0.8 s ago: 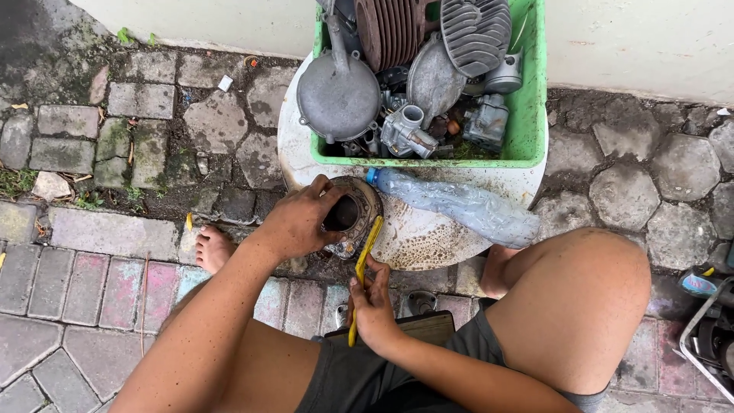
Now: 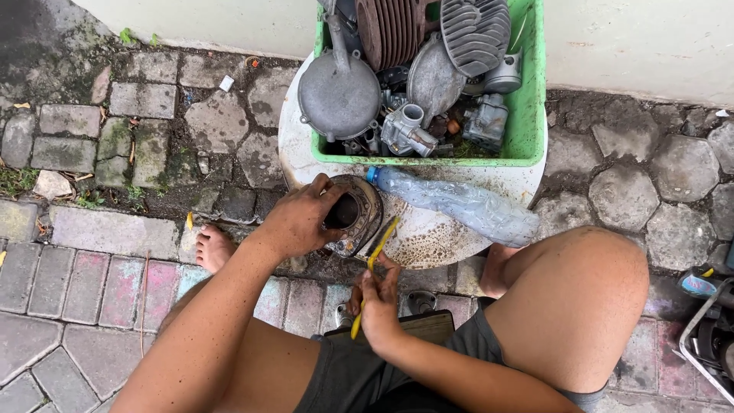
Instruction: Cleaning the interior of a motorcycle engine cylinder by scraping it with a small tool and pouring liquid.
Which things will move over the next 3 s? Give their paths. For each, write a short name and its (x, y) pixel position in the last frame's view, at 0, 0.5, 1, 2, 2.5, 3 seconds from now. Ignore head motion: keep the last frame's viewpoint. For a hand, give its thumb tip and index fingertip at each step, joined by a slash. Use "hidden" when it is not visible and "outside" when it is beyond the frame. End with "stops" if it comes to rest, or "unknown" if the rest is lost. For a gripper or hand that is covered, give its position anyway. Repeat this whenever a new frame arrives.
yellow toothbrush: (368, 275) (356, 283) (341, 292) (358, 272) (349, 293) (351, 294)
right hand: (364, 274)/(377, 256) (350, 285)/(359, 272) (338, 299)/(340, 279) (354, 274)/(359, 259) (341, 300)/(349, 282) (341, 300)/(351, 280)

